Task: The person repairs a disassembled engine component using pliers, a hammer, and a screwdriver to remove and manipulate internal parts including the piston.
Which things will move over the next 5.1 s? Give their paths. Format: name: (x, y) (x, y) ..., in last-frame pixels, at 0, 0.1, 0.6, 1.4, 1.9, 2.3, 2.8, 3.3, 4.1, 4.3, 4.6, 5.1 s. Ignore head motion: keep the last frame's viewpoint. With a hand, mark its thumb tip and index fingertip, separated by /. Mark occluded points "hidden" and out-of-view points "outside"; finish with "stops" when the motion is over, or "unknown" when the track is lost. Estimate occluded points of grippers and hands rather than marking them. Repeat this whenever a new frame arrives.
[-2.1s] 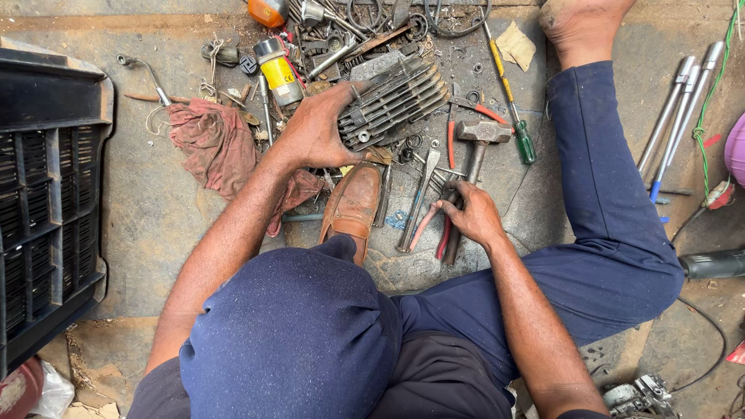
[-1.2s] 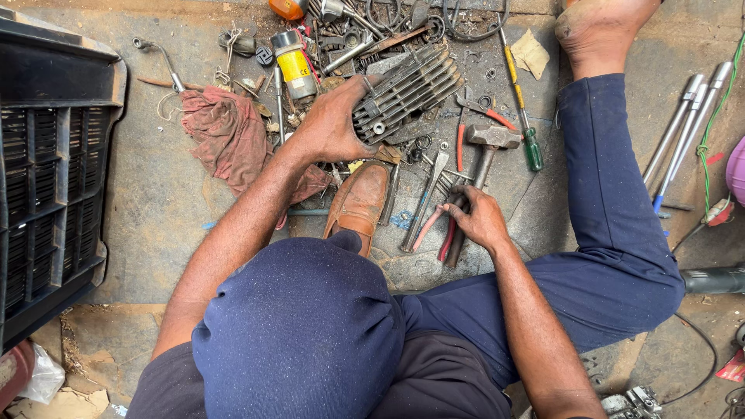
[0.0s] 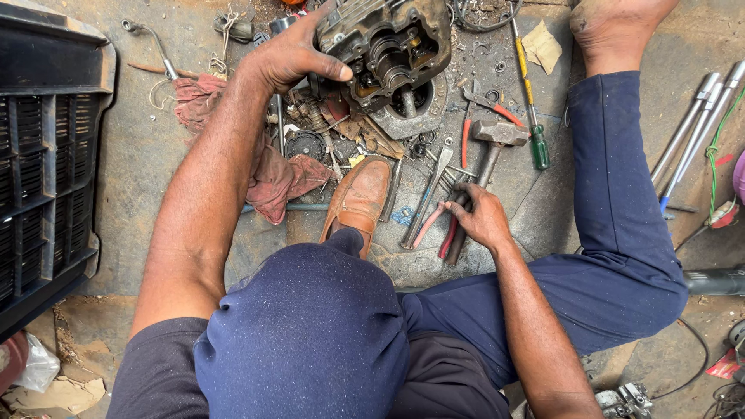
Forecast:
finned engine cylinder head: (387, 49) (385, 46) (384, 47) (381, 44) (378, 45) (378, 45) (396, 67) (409, 87) (426, 107) stops
left hand: (350, 79)/(354, 1) (347, 73)/(353, 2) (347, 73)/(348, 8) (348, 68)/(343, 11) (339, 55)/outside (337, 56)/outside (366, 114)/(353, 46) (392, 131)/(376, 73) (414, 157)/(402, 103) (412, 160)/(401, 103) (414, 159)/(401, 103) (415, 155)/(397, 98)

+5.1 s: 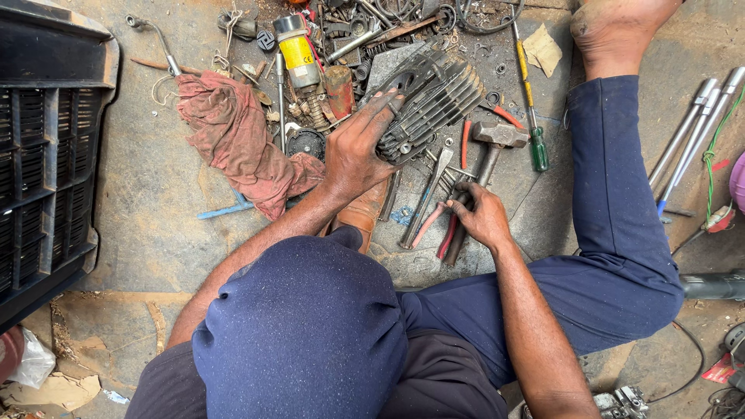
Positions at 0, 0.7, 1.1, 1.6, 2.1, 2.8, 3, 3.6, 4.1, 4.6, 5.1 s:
finned engine cylinder head: (426, 102) (427, 106) (427, 117) (425, 117) (424, 112) (419, 99) (417, 93) (420, 99) (415, 93) stops
left hand: (416, 155)/(399, 97) (398, 153)/(398, 101) (392, 171)/(414, 118) (392, 176)/(415, 115) (396, 160)/(401, 95) (390, 148)/(395, 77) (385, 147)/(392, 72) (381, 149)/(397, 76) (389, 142)/(392, 69) (385, 137)/(393, 67) (385, 135)/(392, 65)

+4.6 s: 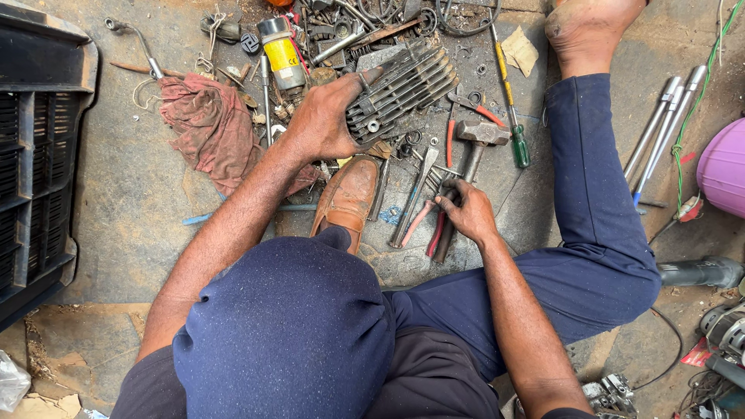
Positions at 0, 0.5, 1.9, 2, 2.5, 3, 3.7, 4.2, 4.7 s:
long screwdriver with green handle and yellow shaft: (509, 94) (509, 94) (509, 94) (509, 94) (509, 94) (509, 94) (509, 91) (517, 127) (486, 164)
right hand: (436, 201)/(446, 185) (436, 201)/(447, 185) (439, 201)/(448, 185) (439, 201)/(448, 185) (441, 200)/(449, 185) (441, 200)/(449, 184) (518, 147)/(527, 120) (530, 185)/(540, 164) (575, 211)/(545, 184)

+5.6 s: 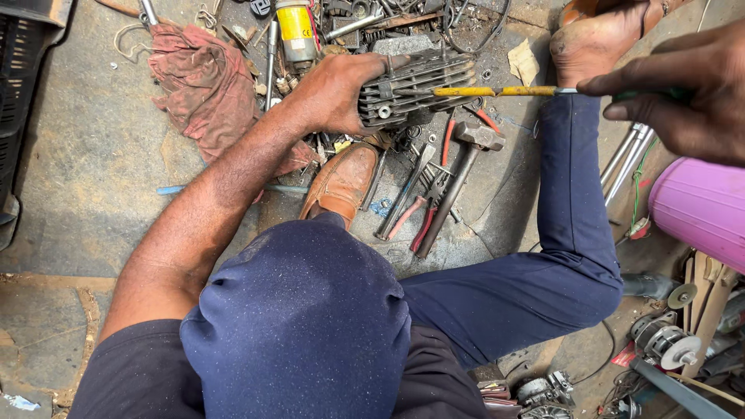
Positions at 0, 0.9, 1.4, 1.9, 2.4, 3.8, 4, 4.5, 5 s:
finned engine cylinder head: (417, 88) (411, 99) (414, 105) (414, 102) (403, 69) (397, 79) stops
long screwdriver with green handle and yellow shaft: (536, 91) (524, 121) (506, 126) (477, 157) (483, 141) (510, 143) stops
pliers with pink and red handles: (425, 206) (425, 206) (425, 206) (425, 206) (425, 206) (415, 212) (410, 214) (412, 214) (439, 223)
left hand: (380, 129)/(401, 60) (370, 135)/(405, 71) (371, 134)/(411, 79) (365, 133)/(403, 78) (357, 101)/(379, 33) (412, 54)/outside (408, 68)/(397, 4) (420, 150)/(408, 71) (402, 42)/(369, 4)
right hand: (619, 116)/(597, 96) (583, 147)/(567, 129) (556, 147)/(545, 128) (519, 198)/(512, 176) (497, 205)/(493, 185) (427, 206)/(436, 201) (415, 213)/(427, 212) (412, 213)/(433, 198) (436, 242)/(426, 210)

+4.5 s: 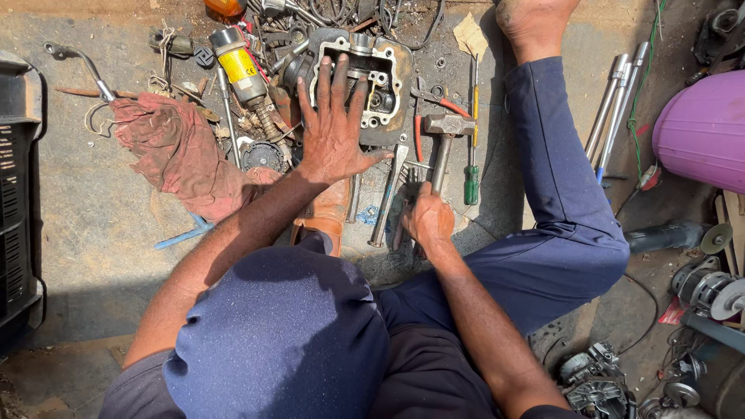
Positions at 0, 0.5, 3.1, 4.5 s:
finned engine cylinder head: (359, 87) (357, 90) (340, 106) (355, 143)
pliers with pink and red handles: (407, 214) (431, 219) (378, 137) (401, 165)
left hand: (393, 153)/(362, 80) (348, 55)/(312, 26) (362, 118)/(310, 63) (372, 123)/(334, 85)
right hand: (408, 212)/(425, 194) (431, 238)/(416, 208) (377, 169)/(373, 132) (394, 195)/(405, 167)

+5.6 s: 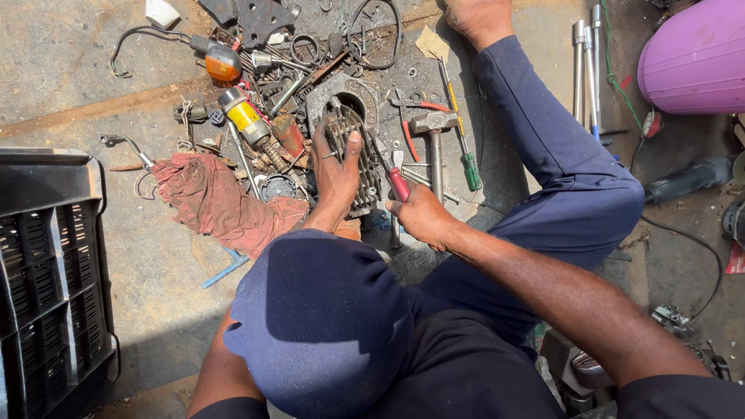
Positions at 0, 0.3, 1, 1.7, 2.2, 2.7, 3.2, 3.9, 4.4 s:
pliers with pink and red handles: (392, 175) (385, 183) (372, 181) (388, 175) (394, 164) (403, 163) (404, 173) (386, 190) (384, 205)
left hand: (357, 137)/(326, 119) (350, 139)/(321, 122) (335, 136)/(312, 123) (347, 139)/(318, 123) (361, 144)/(324, 123) (368, 142)/(330, 121) (365, 139)/(331, 121) (345, 145)/(319, 128) (340, 140)/(313, 123)
right hand: (386, 205)/(396, 203) (382, 209)/(389, 197) (372, 199)/(375, 180) (386, 213)/(390, 211) (397, 187)/(395, 195) (401, 197)/(407, 198) (396, 204)/(408, 215) (383, 210)/(389, 195) (384, 232)/(392, 225)

